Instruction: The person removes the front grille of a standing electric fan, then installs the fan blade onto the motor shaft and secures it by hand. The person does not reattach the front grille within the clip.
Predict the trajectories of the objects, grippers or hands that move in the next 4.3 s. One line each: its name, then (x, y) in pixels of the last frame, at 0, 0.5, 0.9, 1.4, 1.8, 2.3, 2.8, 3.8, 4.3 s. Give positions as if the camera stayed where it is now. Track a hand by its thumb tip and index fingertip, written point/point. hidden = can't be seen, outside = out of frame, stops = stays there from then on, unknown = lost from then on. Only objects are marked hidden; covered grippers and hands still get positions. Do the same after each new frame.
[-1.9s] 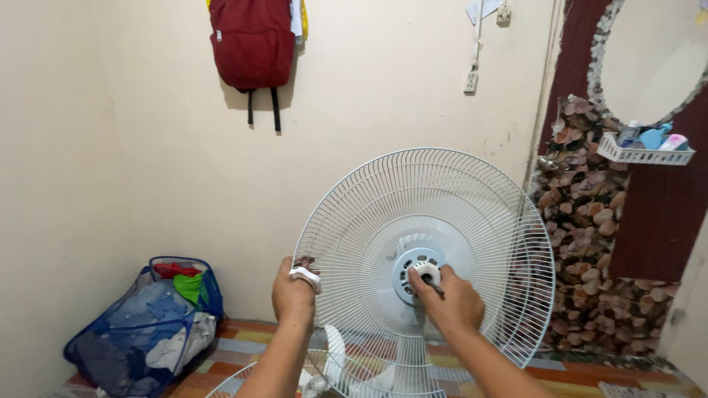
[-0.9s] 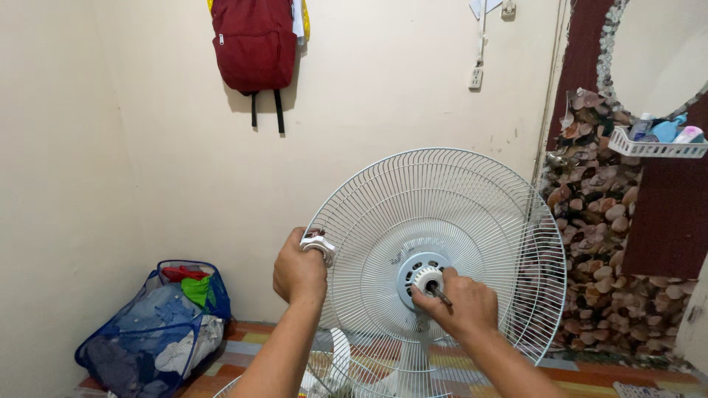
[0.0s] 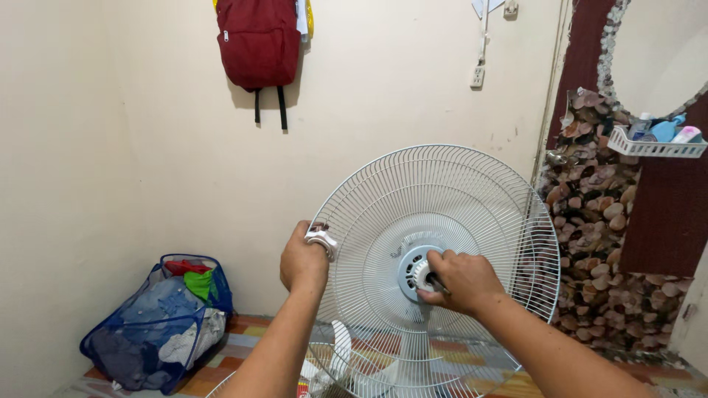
white scalloped blade cap: (322, 241) (319, 245) (318, 249) (321, 253) (320, 256) stops
left hand: (315, 236)/(321, 229) (314, 238)/(319, 230) (315, 235)/(316, 234) (312, 245)/(319, 233) (313, 247)/(317, 235) (312, 251)/(320, 236) (314, 244)/(320, 236) (312, 247)/(317, 239) (311, 253)/(321, 239)
right hand: (420, 295)/(439, 264) (414, 276)/(438, 296) (421, 297)/(439, 260) (413, 281)/(443, 274) (422, 285)/(454, 278) (421, 293)/(441, 262) (417, 281)/(447, 273) (428, 289)/(435, 274) (427, 288)/(432, 282)

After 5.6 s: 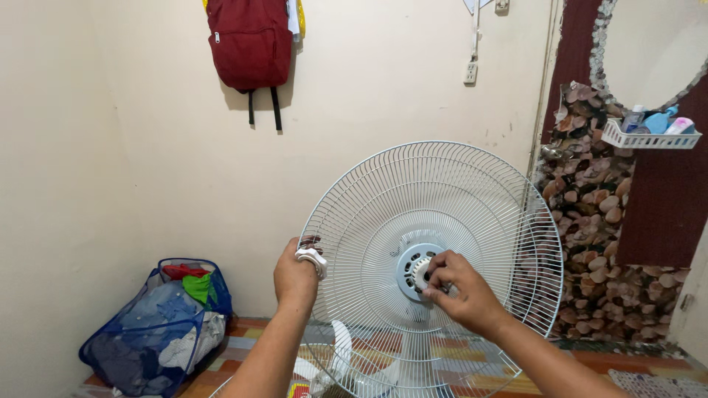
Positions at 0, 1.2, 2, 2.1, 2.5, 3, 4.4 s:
white scalloped blade cap: (312, 260) (313, 260) (315, 261) (313, 258) (313, 260) (308, 263) (313, 276)
left hand: (306, 254)/(314, 241) (307, 261)/(317, 238) (306, 258)/(316, 239) (306, 256)/(313, 241) (306, 257)/(314, 241) (303, 261)/(312, 242) (306, 272)/(293, 242)
right hand: (424, 296)/(437, 295) (409, 275)/(440, 269) (420, 293)/(432, 259) (414, 290)/(434, 262) (410, 278)/(445, 274) (414, 292)/(428, 260) (410, 283)/(439, 265)

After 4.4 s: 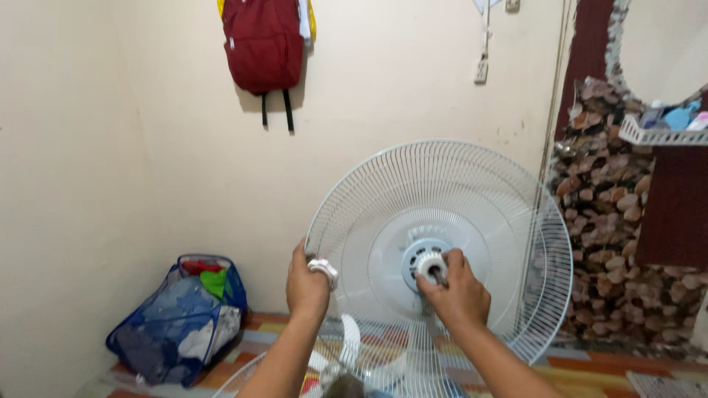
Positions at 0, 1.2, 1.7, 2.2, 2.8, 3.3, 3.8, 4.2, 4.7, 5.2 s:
white scalloped blade cap: (323, 271) outside outside outside outside outside outside outside outside outside
front wire fan grille: (326, 375) (326, 375) outside outside outside outside outside outside outside outside
white five-blade fan propeller: (341, 371) (341, 371) (341, 371) (341, 371) (341, 371) (325, 364) (333, 361) (330, 366) (303, 357) (276, 294)
left hand: (316, 267)/(303, 238) outside outside outside outside outside outside outside outside/(308, 377) (278, 396)/(291, 376)
right hand: (418, 277)/(447, 260) outside outside/(368, 392) outside/(390, 372) (398, 384)/(394, 380) outside outside outside outside/(301, 391) (299, 356)/(279, 329)

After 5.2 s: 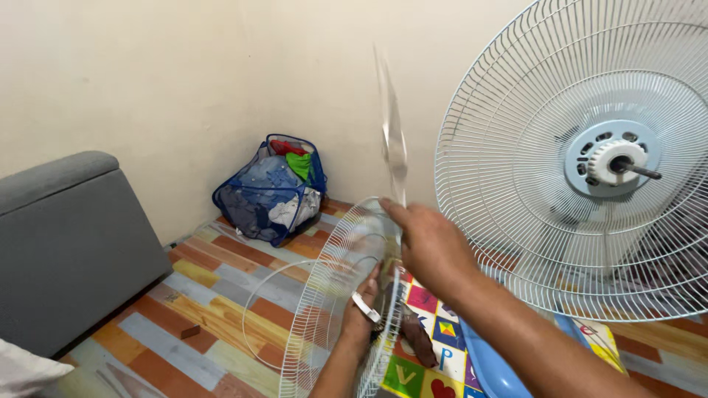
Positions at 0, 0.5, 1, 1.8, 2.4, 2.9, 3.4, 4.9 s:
white scalloped blade cap: (367, 311) (403, 294) (389, 316) (386, 346) (406, 273) (475, 188) (707, 135) (674, 164)
front wire fan grille: (343, 307) (376, 316) (380, 318) (388, 324) (431, 254) stops
white five-blade fan propeller: (394, 155) (394, 194) (394, 151) (430, 150) (450, 135) (604, 45) (637, 96) (639, 180)
left hand: (370, 277)/(382, 263) (403, 272)/(401, 263) (394, 293)/(406, 290) (384, 348)/(388, 333) (403, 275)/(402, 265) (463, 181)/(469, 191) outside/(671, 121) (678, 149)/(658, 157)
right hand: (410, 236)/(386, 204) (446, 258)/(420, 234) (450, 246)/(428, 206) (510, 253)/(486, 208) (527, 246)/(509, 198) (673, 209)/(693, 137) outside outside/(683, 190)

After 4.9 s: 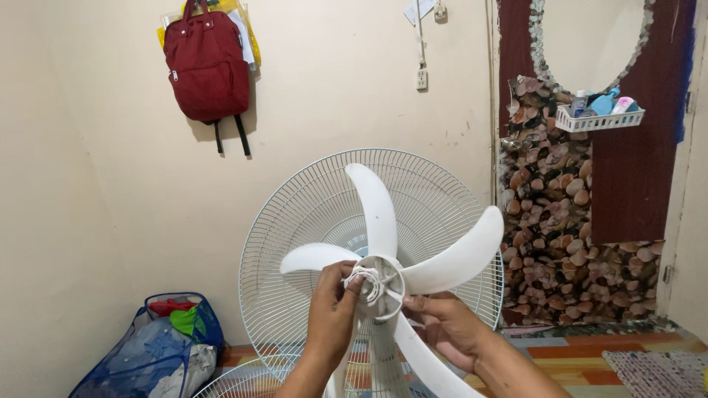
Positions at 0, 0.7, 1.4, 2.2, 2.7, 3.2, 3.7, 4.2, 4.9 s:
white scalloped blade cap: (365, 283) (370, 273) (334, 285) hidden hidden (337, 300) (337, 308) hidden hidden
white five-blade fan propeller: (377, 286) (407, 276) (391, 272) (380, 286) (380, 284) (376, 281) (379, 281) (387, 283) (385, 285)
left hand: (360, 276)/(361, 279) (356, 261)/(365, 270) (327, 277)/(334, 285) (326, 279)/(326, 270) (327, 278)/(330, 265) (331, 285)/(332, 280) (338, 307)/(333, 290) (357, 278)/(371, 271) (372, 290)/(379, 284)
right hand: (407, 297)/(394, 290) (431, 255)/(407, 265) (364, 289)/(397, 239) (373, 302)/(382, 242) (384, 291)/(395, 266) (376, 284)/(387, 262) (382, 285)/(385, 262) (383, 294)/(392, 265) (382, 291)/(383, 262)

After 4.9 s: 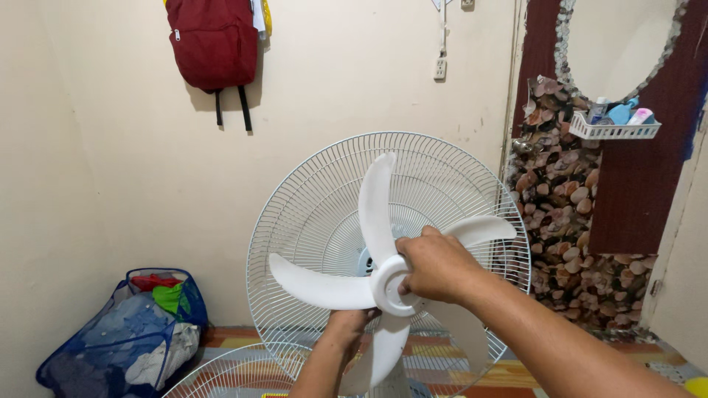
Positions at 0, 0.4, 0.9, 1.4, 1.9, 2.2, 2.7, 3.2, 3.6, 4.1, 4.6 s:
left hand: (380, 289)/(386, 282) (382, 291)/(385, 280) (377, 300)/(381, 285) (379, 308)/(372, 290) (393, 302)/(392, 290) (387, 295)/(388, 288) (390, 295)/(392, 286) (393, 296)/(393, 284) (391, 286)/(393, 282) (390, 290)/(393, 286) (389, 288)/(389, 282)
right hand: (401, 295)/(402, 262) (402, 289)/(404, 262) (405, 280)/(400, 258) (405, 281)/(413, 271) (398, 280)/(411, 287) (403, 297)/(411, 291) (396, 283)/(410, 287) (399, 281)/(406, 294) (398, 287)/(412, 291) stops

